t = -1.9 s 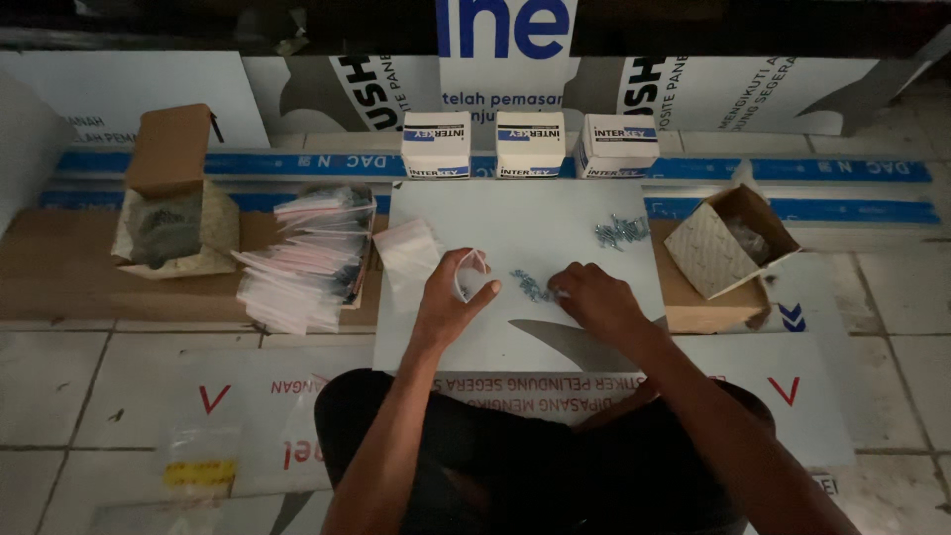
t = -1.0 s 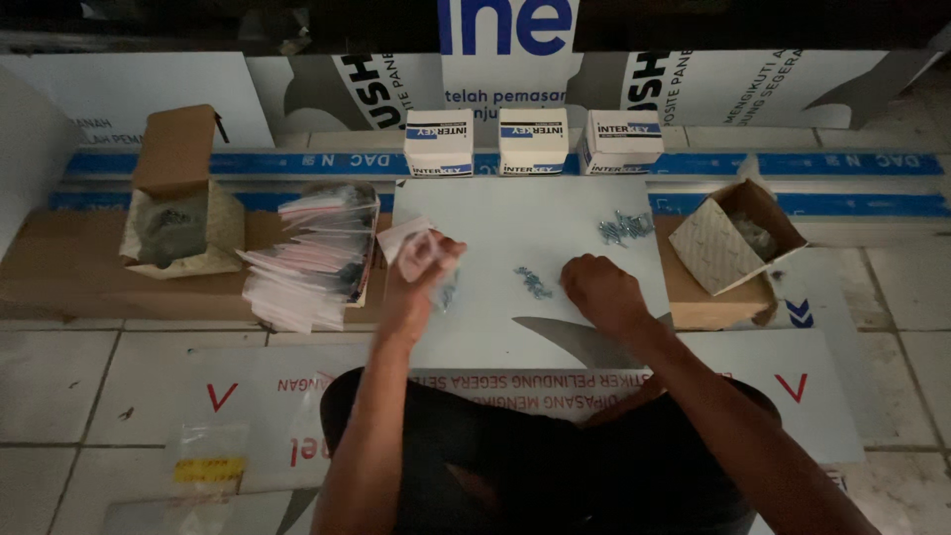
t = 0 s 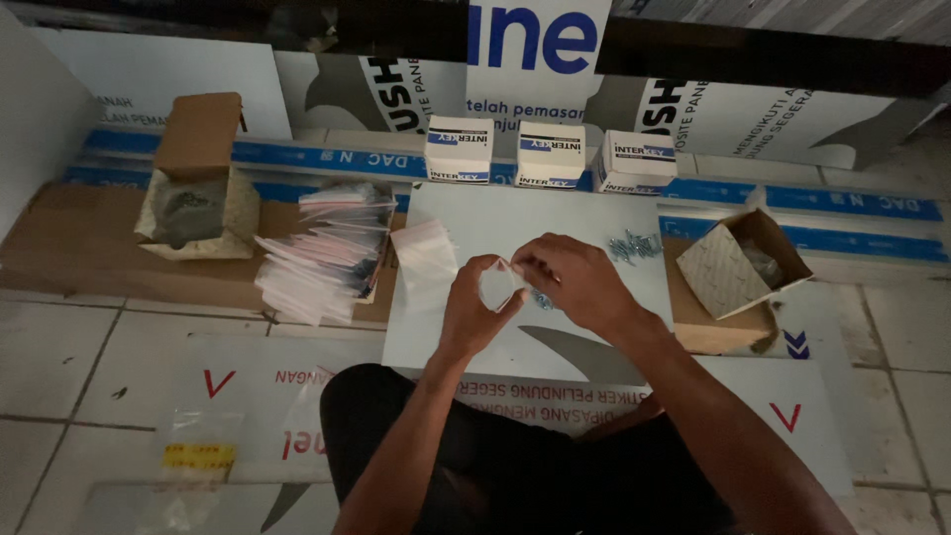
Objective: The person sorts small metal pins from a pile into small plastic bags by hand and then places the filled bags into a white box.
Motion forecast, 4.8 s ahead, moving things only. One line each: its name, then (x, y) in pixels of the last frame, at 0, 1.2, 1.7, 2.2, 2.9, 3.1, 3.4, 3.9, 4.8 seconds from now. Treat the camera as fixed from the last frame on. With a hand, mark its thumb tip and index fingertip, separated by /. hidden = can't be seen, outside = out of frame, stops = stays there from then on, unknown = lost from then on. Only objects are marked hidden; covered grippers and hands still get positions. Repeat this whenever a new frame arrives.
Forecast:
right hand: (519, 264)/(516, 261) (575, 279)/(578, 272) (550, 253)/(538, 244) (573, 288)/(580, 289) (561, 254)/(557, 255) (563, 287)/(557, 286) (563, 296)/(561, 304) (514, 262)/(513, 250) (573, 295)/(570, 290)

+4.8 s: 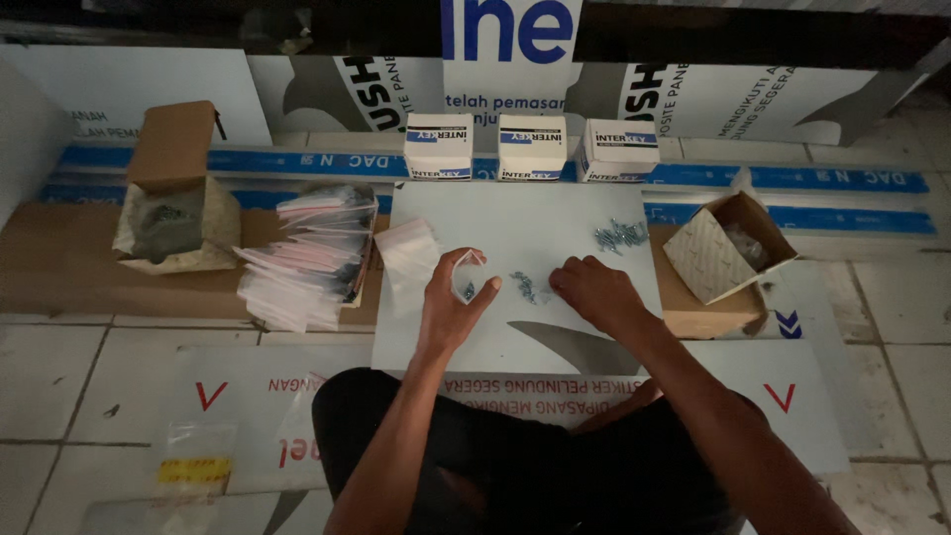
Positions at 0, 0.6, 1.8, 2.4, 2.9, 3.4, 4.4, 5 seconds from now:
right hand: (558, 289)/(556, 284) (481, 264)/(481, 257) (486, 265)/(486, 259) (552, 300)/(556, 297) (509, 253)/(509, 245) (537, 295)/(534, 291) (546, 290)/(550, 284) (550, 270)/(549, 266)

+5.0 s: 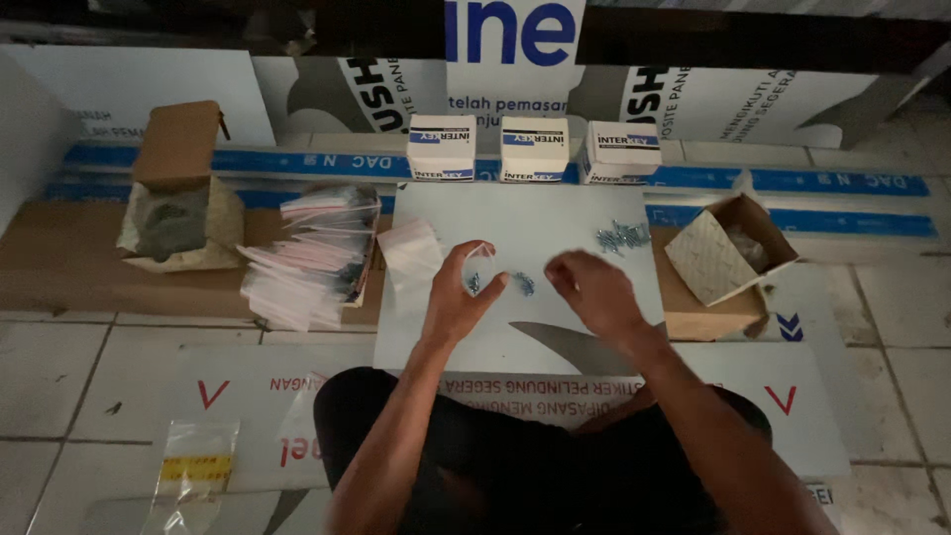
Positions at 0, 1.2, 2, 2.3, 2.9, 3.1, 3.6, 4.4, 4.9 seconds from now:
small clear zip bag: (477, 275) (499, 270) (529, 272) (525, 274) (524, 268) (525, 275) stops
left hand: (504, 274)/(487, 244) (500, 257)/(508, 244) (521, 256)/(525, 253) (523, 259)/(524, 257) (513, 255)/(511, 253) (514, 262)/(515, 263) (523, 264)/(533, 256) (507, 254)/(512, 246) (522, 262)/(523, 246)
right hand: (551, 271)/(551, 267) (507, 252)/(500, 240) (547, 255)/(544, 249) (545, 255)/(543, 258) (549, 251)/(548, 255) (544, 253)/(546, 262) (557, 251)/(550, 253) (558, 255)/(553, 259) (550, 252)/(548, 253)

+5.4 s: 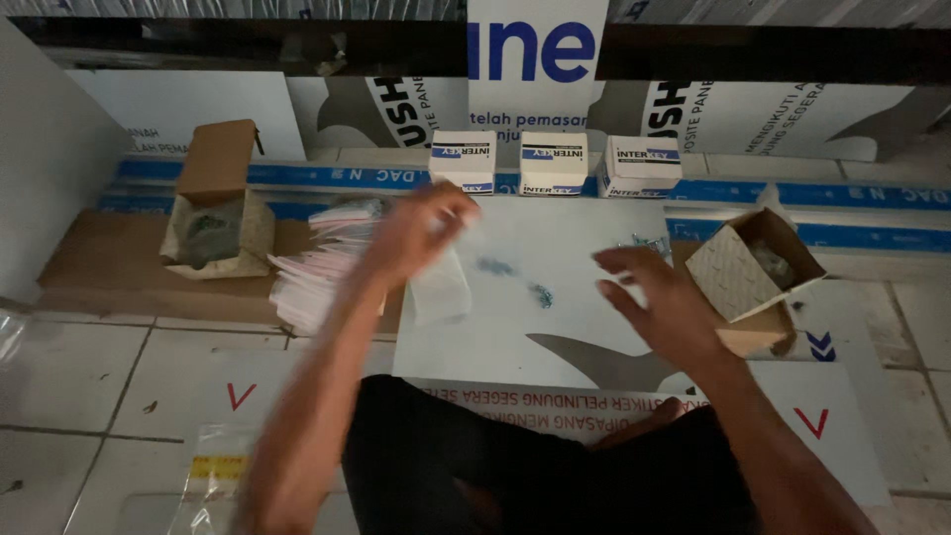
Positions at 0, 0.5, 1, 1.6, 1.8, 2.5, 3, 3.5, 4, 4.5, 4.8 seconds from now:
small clear zip bag: (487, 245) (349, 199) (339, 198) stops
small clear zip bag: hidden hidden hidden hidden hidden (487, 280) (530, 290) (571, 332) (551, 324) (560, 316) (566, 310)
stack of empty zip bags: (437, 285) (437, 285) (437, 285) (437, 285) (446, 266) (472, 265) (446, 279) stops
left hand: (469, 223)/(479, 217) (329, 185)/(329, 181) (315, 184)/(323, 148) (437, 311)/(435, 308) (436, 307)/(433, 304) (439, 254)/(441, 247) (436, 254)/(416, 254) (573, 324)/(569, 266) (548, 318)/(552, 286) (559, 318)/(564, 306) (561, 320)/(565, 303)
right hand: (604, 287)/(600, 258) (679, 343)/(672, 324) (684, 347)/(672, 329) (678, 346)/(670, 332) (677, 347)/(669, 333) (540, 301)/(520, 283) (556, 276)/(541, 277) (585, 287)/(571, 313) (564, 328)/(560, 330) (563, 323)/(557, 325) (565, 311)/(556, 321)

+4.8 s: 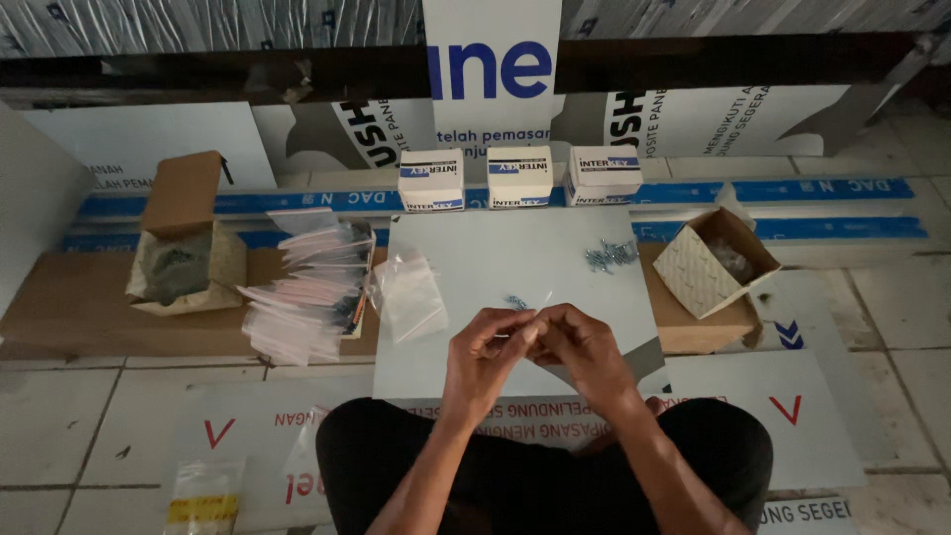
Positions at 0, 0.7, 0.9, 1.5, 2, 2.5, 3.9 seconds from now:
small clear zip bag: (535, 318) (523, 315) (524, 316) (529, 329) (534, 328) (524, 354) (512, 394)
left hand: (530, 328)/(533, 311) (525, 328)/(532, 306) (521, 328)/(528, 306) (528, 326)/(523, 323) (513, 327)/(511, 328) (502, 332)/(513, 334) (523, 418)/(509, 361)
right hand: (534, 319)/(527, 330) (537, 321)/(530, 323) (531, 320)/(526, 325) (533, 332)/(539, 331) (561, 328)/(566, 330) (543, 350)/(529, 338) (522, 374)/(515, 361)

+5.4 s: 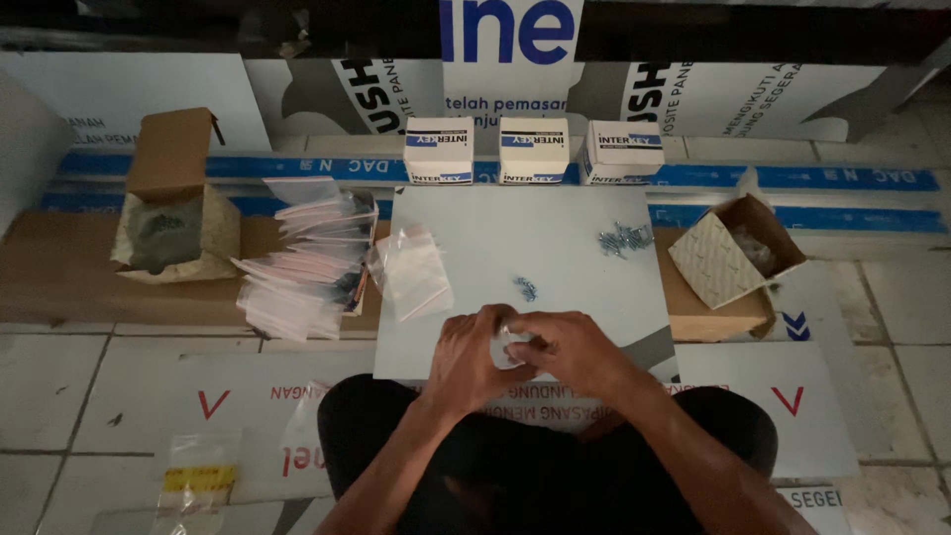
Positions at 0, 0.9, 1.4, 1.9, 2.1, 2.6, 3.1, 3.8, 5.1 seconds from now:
small clear zip bag: (510, 348) (503, 344) (445, 307) (396, 310) (413, 311) (447, 314) (453, 330) (462, 326) (472, 323)
open cream cardboard box with plastic liner: (734, 251) (734, 251) (734, 251) (734, 251) (734, 251) (734, 242) (642, 252) (580, 253) (548, 257)
left hand: (536, 367)/(510, 321) (530, 353)/(518, 314) (484, 318)/(452, 283) (428, 312)/(415, 294) (446, 316)/(428, 284) (485, 326)/(457, 284) (490, 343)/(464, 299) (491, 345)/(473, 296) (498, 346)/(483, 297)
right hand: (515, 346)/(504, 322) (517, 340)/(496, 320) (632, 294)/(620, 290) (727, 286)/(789, 279) (737, 293)/(861, 273) (712, 259)/(793, 242) (669, 280)/(681, 203) (609, 260)/(542, 230) (565, 282)/(525, 233)

